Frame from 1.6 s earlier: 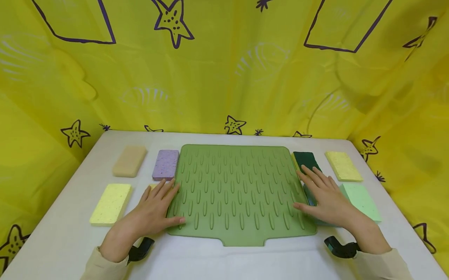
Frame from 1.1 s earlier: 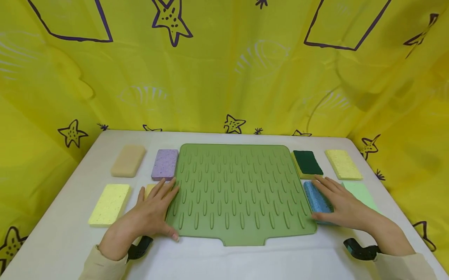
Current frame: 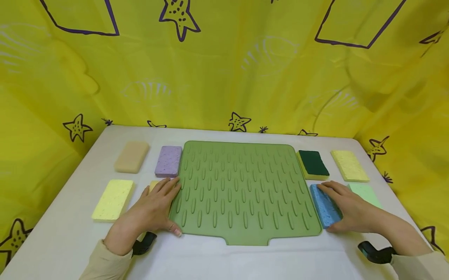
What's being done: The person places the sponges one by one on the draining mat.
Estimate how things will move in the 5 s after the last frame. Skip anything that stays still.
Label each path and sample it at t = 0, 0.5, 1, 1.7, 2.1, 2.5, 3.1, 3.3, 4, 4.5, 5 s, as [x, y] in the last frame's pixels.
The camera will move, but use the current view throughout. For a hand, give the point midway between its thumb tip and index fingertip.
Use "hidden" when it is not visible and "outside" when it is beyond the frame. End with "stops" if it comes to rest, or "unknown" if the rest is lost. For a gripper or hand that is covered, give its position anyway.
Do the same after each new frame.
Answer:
blue sponge: [328, 205] [314, 199] [300, 196] [273, 192] [265, 191] [251, 194] [230, 198] [223, 199] [205, 201] [196, 202] [196, 203]
right hand: [324, 207] [308, 199] [292, 197] [267, 193] [258, 193] [245, 196] [223, 200] [216, 201] [199, 203] [189, 203] [189, 205]

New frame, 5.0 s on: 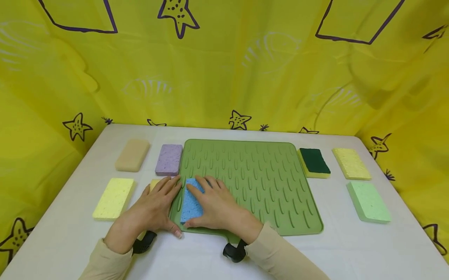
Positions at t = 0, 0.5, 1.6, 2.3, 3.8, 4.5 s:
right hand: [189, 204] [199, 193] [257, 181] [287, 184] [355, 204] [360, 202]

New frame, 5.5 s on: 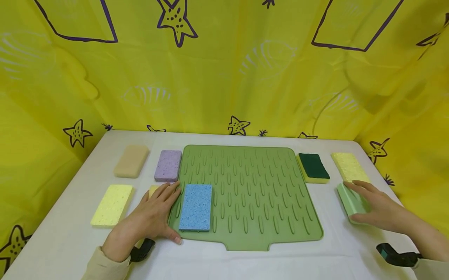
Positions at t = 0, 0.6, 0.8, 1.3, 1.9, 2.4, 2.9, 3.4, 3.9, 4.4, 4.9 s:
mint green sponge: [357, 202] [338, 198] [330, 197] [308, 196] [292, 196] [274, 200] [257, 204] [245, 206] [236, 208] stops
right hand: [349, 200] [332, 197] [325, 196] [304, 194] [288, 195] [270, 199] [253, 204] [240, 206] [228, 208] [225, 212] [242, 197]

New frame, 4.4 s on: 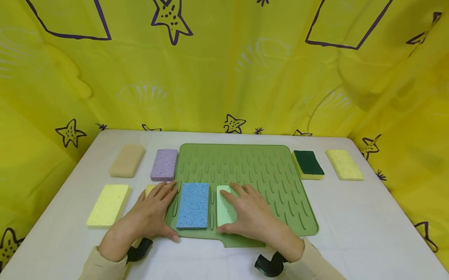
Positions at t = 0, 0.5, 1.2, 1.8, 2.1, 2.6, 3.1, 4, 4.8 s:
dark green and yellow scouring sponge: [308, 164] [308, 164] [308, 164] [308, 164] [308, 164] [307, 164] [308, 164] [308, 165] [300, 172]
right hand: [222, 210] [239, 194] [288, 172] [301, 166] [303, 168] [303, 167] [302, 164] [305, 164] [295, 172]

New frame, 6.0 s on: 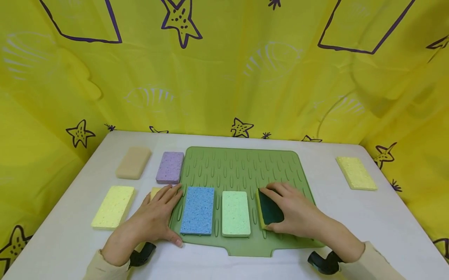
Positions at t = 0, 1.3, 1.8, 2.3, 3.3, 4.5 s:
right hand: [265, 208] [265, 212] [287, 187] [303, 181] [328, 176] [345, 166]

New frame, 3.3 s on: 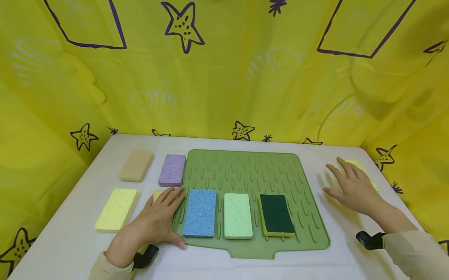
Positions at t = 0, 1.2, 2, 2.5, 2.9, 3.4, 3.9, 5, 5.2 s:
pale yellow sponge: [358, 176] [356, 176] [355, 175] [355, 175] [352, 174] [345, 176] [336, 179] [318, 191] [314, 194]
right hand: [329, 178] [346, 168] [352, 172] [352, 172] [348, 170] [342, 173] [335, 174] [318, 188] [315, 192]

